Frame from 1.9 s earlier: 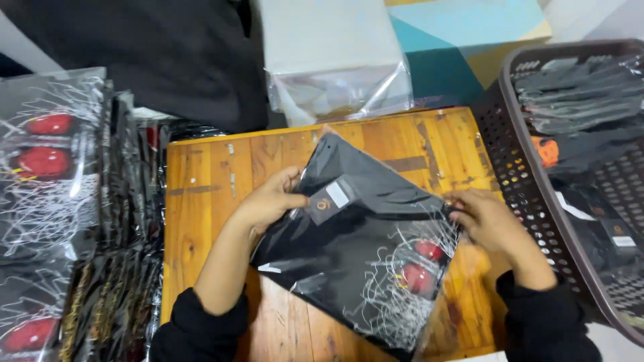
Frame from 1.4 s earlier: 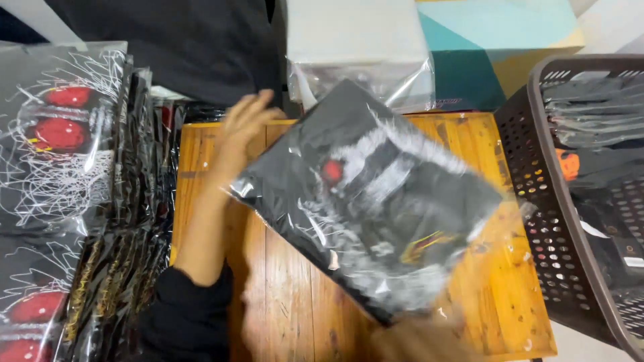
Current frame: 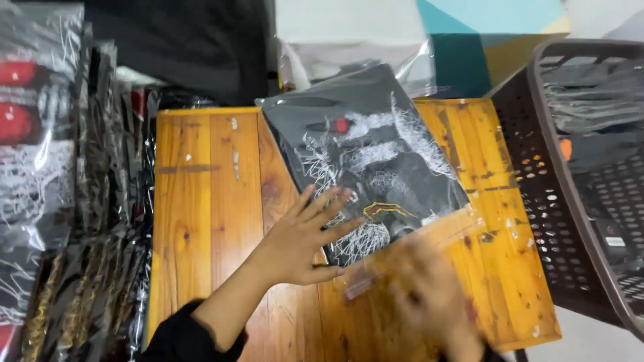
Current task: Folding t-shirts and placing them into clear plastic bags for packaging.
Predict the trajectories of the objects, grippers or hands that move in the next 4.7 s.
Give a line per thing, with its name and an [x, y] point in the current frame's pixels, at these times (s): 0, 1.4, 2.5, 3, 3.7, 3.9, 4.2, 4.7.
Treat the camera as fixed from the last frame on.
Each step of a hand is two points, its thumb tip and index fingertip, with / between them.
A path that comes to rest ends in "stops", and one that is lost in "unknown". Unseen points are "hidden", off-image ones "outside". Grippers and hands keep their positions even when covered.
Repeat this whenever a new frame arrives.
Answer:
bagged black graphic t-shirt: [364, 166] [354, 166] [365, 165] [367, 167] [351, 175] stops
thin clear adhesive backing strip: [413, 256] [410, 254] hidden outside hidden hidden hidden hidden
left hand: [348, 270]/[365, 216] [347, 280]/[364, 219] [363, 302]/[361, 278] [362, 300]/[350, 288] [288, 295]/[286, 288] [288, 296]/[287, 290] [282, 297]/[283, 282] [285, 287]/[291, 276]
right hand: [394, 281]/[393, 256] [350, 297]/[344, 291] outside [505, 226]/[500, 226] [450, 256]/[448, 248] [451, 258]/[444, 250] [449, 260]/[445, 256] [455, 253]/[455, 252]

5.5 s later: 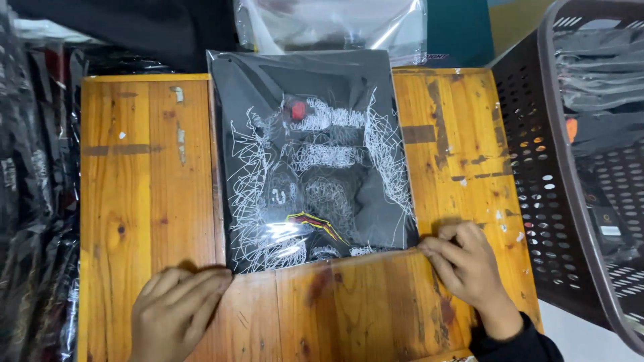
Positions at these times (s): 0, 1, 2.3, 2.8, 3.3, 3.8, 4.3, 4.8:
bagged black graphic t-shirt: [312, 161] [314, 159] [317, 163] [312, 162] [311, 172] [325, 188] [343, 249] [310, 214]
left hand: [221, 287]/[228, 277] [226, 270]/[227, 265] [295, 256]/[285, 217] [234, 214]/[227, 173] [216, 224]/[222, 212] [259, 229]/[232, 214] [136, 243]/[63, 174] [252, 161]/[230, 112]
right hand: [428, 249]/[422, 243] [422, 236]/[418, 238] [364, 243]/[368, 203] [441, 181]/[425, 145] [455, 222]/[395, 193] [281, 301]/[268, 270] [466, 253]/[483, 207] [360, 172]/[381, 120]

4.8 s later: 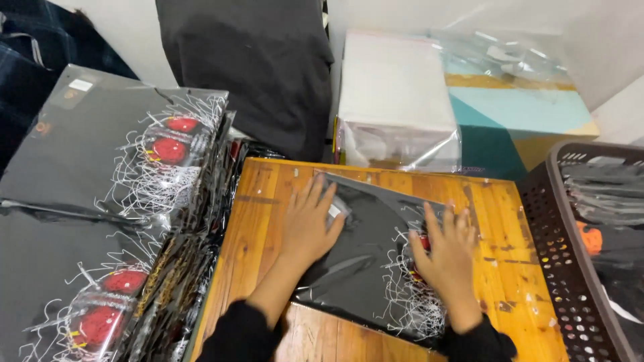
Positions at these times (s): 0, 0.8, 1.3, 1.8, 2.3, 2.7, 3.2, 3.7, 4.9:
bagged black graphic t-shirt: [374, 256] [372, 255] [384, 279] [346, 283] [366, 280] [387, 277] [372, 270] [25, 302] [63, 301]
left hand: [343, 215]/[335, 184] [320, 196]/[315, 170] [313, 273]/[307, 251] [267, 318]/[243, 277] [325, 316]/[315, 332] [324, 234]/[315, 229] [272, 314]/[276, 270] outside outside
right hand: [412, 232]/[428, 201] [429, 233]/[439, 215] unknown

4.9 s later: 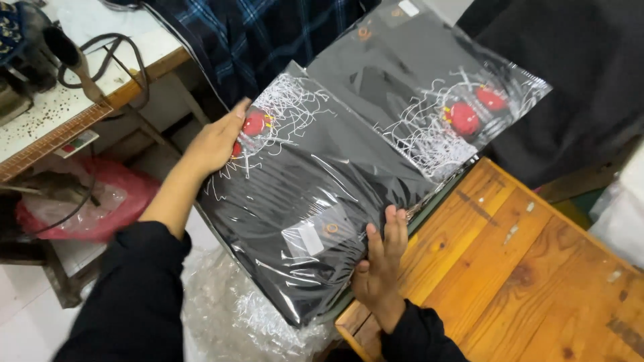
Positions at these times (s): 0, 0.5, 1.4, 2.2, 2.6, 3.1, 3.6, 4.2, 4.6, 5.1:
bagged black graphic t-shirt: [307, 191] [312, 197] [323, 197] [444, 210] stops
left hand: [241, 108]/[249, 99] [307, 103]/[315, 85] [312, 118]/[317, 92] [461, 349]/[484, 312] [551, 323]/[578, 298] [564, 319]/[582, 292] outside outside outside outside
right hand: [364, 262]/[371, 226] [369, 258]/[382, 197] [356, 317]/[361, 294] outside outside outside outside outside outside outside

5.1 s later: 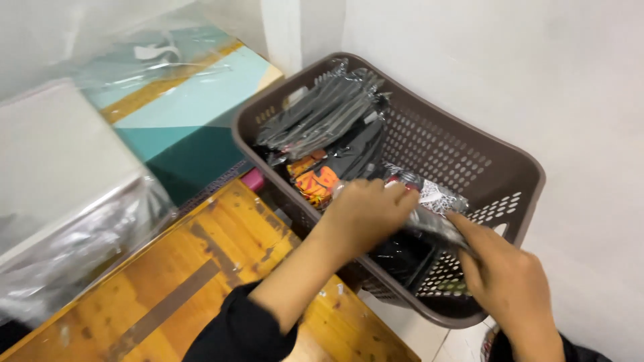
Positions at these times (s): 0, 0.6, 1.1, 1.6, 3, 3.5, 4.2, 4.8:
folded black graphic t-shirt: [418, 213] outside outside outside outside outside outside outside
clear plastic bag: [418, 213] outside outside outside outside outside outside outside
left hand: [397, 201]/[405, 200] outside outside outside/[87, 334] outside/[67, 328] outside/[66, 331] outside outside
right hand: [464, 253]/[453, 215] outside outside/[200, 285] [160, 352]/[176, 309] outside outside/[229, 351] outside outside

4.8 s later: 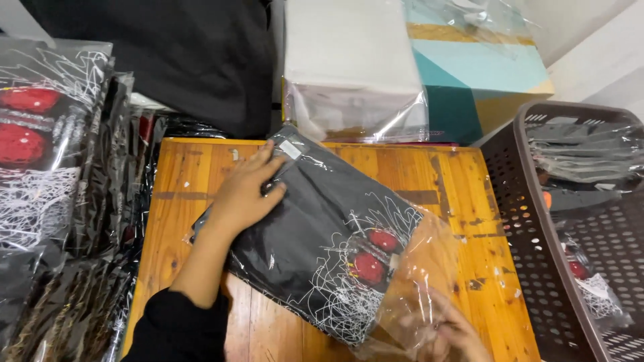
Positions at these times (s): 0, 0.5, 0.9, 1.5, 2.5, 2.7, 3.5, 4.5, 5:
folded black graphic t-shirt: [310, 231] [321, 237] [311, 232] [430, 259] [447, 259] stops
clear plastic bag: [327, 241] [334, 241] [321, 233] [264, 197] [305, 225] [339, 244] [359, 260] [347, 266] [346, 258]
left hand: [283, 185]/[286, 156] [251, 163]/[245, 171] [242, 161]/[246, 162] [159, 142]/[161, 137] [173, 221]/[179, 209] [219, 304]/[194, 288] [278, 259]/[283, 251] [263, 303]/[249, 243] [261, 251]/[263, 237]
right hand: [438, 326]/[420, 287] [383, 289]/[388, 282] [390, 253]/[389, 253] [503, 294]/[518, 294] [382, 241]/[369, 226] [432, 249]/[432, 229] [424, 305]/[416, 296] [455, 311]/[427, 280] [426, 251]/[421, 238]

